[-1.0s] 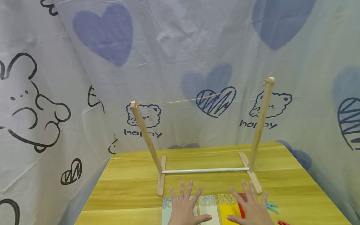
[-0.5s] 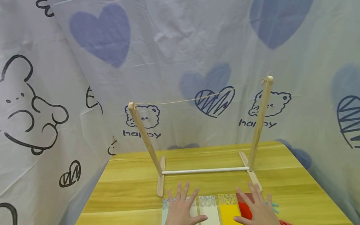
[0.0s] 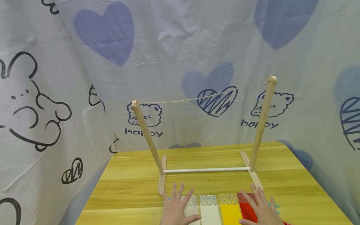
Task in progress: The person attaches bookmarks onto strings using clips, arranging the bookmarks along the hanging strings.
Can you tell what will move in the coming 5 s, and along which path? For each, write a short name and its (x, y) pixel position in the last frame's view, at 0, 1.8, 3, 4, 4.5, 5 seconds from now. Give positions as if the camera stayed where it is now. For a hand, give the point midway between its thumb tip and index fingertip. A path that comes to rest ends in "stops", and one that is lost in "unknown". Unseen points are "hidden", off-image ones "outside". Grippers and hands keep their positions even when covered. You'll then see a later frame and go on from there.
left hand: (195, 197) (178, 206) (176, 208) (175, 205) (175, 203) (175, 201)

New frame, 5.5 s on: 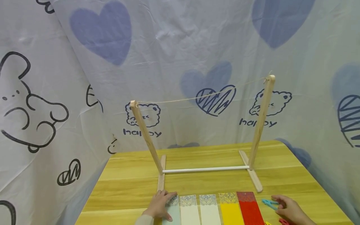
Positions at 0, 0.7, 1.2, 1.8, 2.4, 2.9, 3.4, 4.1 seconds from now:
pale green bookmark: (174, 214) (174, 216) (173, 218) (171, 216) (172, 212) (169, 206) (170, 196) (170, 183)
light blue clip: (269, 203) (269, 203) (270, 202) (270, 201) (268, 193) (265, 185) (258, 176) (251, 159)
left hand: (174, 201) (175, 202) (172, 202) (171, 198) (170, 191) (167, 179) (164, 167) (162, 156)
right hand: (268, 200) (268, 200) (269, 197) (270, 196) (267, 189) (263, 180) (258, 172) (253, 158)

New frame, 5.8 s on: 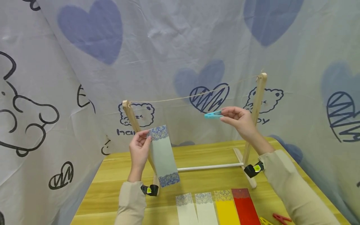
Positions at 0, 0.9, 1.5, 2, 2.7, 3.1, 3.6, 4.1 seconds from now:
pale green bookmark: (164, 156) (161, 149) (158, 145) (157, 142) (156, 140) (153, 140) (152, 139) (149, 138)
light blue clip: (213, 115) (193, 101) (179, 98) (162, 93) (155, 100) (153, 103) (152, 107) (151, 108)
left hand: (150, 133) (147, 128) (145, 125) (144, 122) (143, 121) (142, 120) (141, 119) (140, 118)
right hand: (218, 117) (199, 101) (183, 97) (168, 93) (163, 100) (161, 101) (159, 103) (159, 103)

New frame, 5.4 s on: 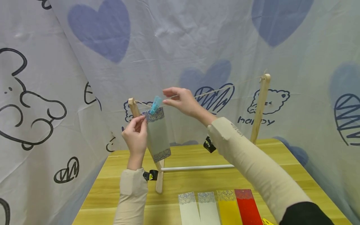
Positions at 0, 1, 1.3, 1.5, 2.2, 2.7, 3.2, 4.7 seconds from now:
left hand: (146, 117) (146, 123) (149, 126) (150, 129) (158, 142) (166, 153) (173, 163) (188, 186)
right hand: (163, 98) (184, 99) (195, 101) (203, 103) (223, 119) (237, 133) (245, 148) (261, 202)

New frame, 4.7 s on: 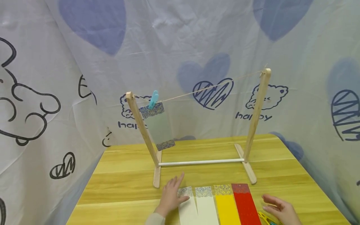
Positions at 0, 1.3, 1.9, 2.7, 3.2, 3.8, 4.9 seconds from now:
cream bookmark: (188, 209) (188, 209) (188, 209) (188, 209) (188, 209) (189, 208) (193, 200)
yellow clip: (265, 218) (267, 217) (269, 218) (272, 210) (270, 207) (269, 204) (266, 191)
left hand: (185, 181) (189, 196) (189, 197) (187, 195) (186, 192) (185, 192) (185, 172)
right hand: (257, 197) (259, 210) (260, 211) (264, 205) (266, 203) (263, 199) (262, 184)

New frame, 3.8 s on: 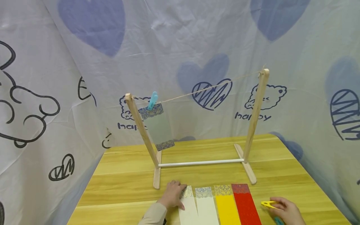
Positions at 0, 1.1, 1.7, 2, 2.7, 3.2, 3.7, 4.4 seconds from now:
cream bookmark: (188, 208) (192, 200) (192, 192) (191, 188) (193, 175) (193, 163) (190, 155) (184, 143)
yellow clip: (269, 204) (265, 191) (260, 184) (257, 180) (255, 158) (247, 143) (238, 128) (220, 104)
left hand: (185, 192) (184, 173) (184, 160) (185, 156) (184, 145) (183, 136) (178, 128) (171, 119)
right hand: (263, 199) (262, 184) (257, 179) (255, 175) (256, 155) (247, 140) (236, 125) (221, 103)

